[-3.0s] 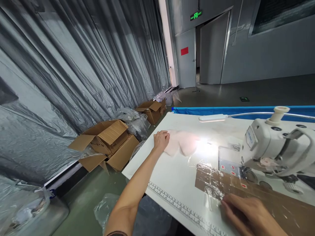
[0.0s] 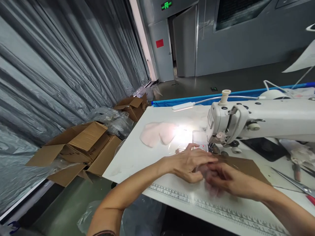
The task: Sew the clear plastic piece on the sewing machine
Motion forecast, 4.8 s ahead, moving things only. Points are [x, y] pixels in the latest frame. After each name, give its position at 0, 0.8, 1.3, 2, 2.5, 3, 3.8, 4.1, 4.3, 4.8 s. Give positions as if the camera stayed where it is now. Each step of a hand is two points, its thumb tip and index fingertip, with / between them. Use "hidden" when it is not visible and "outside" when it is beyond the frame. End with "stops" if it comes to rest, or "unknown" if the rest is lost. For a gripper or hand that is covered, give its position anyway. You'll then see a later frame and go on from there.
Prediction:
sheer translucent pinkish piece: [212, 177] [212, 164] [211, 166] [224, 167] [217, 171] [199, 161] stops
left hand: [202, 177]/[223, 167] [196, 144]/[190, 148] [200, 149]/[194, 153] [210, 185]/[212, 175] [204, 168]/[208, 170] [197, 156]/[197, 150] [194, 159]/[192, 146] [193, 159]/[191, 144] [194, 159]/[190, 142] [192, 157]/[189, 142]
right hand: [206, 180]/[199, 177] [221, 152]/[220, 161] [218, 174]/[216, 172] [228, 166]/[232, 168] [208, 159]/[208, 158] [202, 156]/[197, 156] [218, 162]/[208, 154] [214, 165]/[205, 156] [216, 165]/[205, 156] [219, 165]/[207, 158]

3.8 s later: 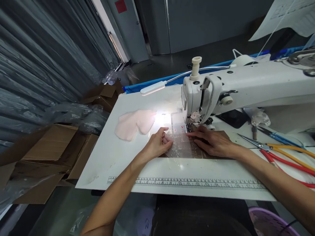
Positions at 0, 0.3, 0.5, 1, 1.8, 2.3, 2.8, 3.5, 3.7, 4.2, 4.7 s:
left hand: [174, 143]/[171, 131] [172, 144]/[170, 129] [174, 143]/[168, 127] [172, 142]/[168, 127] [173, 142]/[168, 128] [183, 138]/[182, 136] [185, 135]/[187, 130] [186, 137]/[188, 130] [186, 138]/[188, 130] [187, 138]/[187, 130] [187, 139]/[187, 140]
right hand: [195, 142]/[186, 136] [192, 144]/[183, 138] [194, 144]/[184, 138] [196, 144]/[186, 139] [200, 149]/[188, 147] [200, 149]/[188, 147] [197, 145]/[187, 139] [197, 145]/[187, 140] stops

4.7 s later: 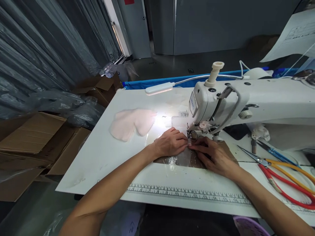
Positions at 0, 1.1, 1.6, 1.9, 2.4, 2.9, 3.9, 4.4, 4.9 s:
sheer translucent pinkish piece: [183, 148] [182, 136] [182, 140] [183, 144] [182, 141] [184, 142] [182, 142] stops
left hand: [187, 146]/[187, 147] [186, 141]/[186, 131] [188, 157]/[186, 154] [186, 153]/[185, 154] [186, 153]/[185, 154] [186, 154]/[187, 155] [183, 162]/[187, 158] [183, 160]/[187, 153] [184, 159]/[188, 150]
right hand: [198, 154]/[188, 149] [205, 145]/[196, 141] [208, 145]/[201, 146] [195, 160]/[191, 152] [200, 141]/[196, 141] [198, 147]/[190, 142] [198, 152]/[188, 146] [197, 149]/[189, 142] [197, 150]/[189, 141]

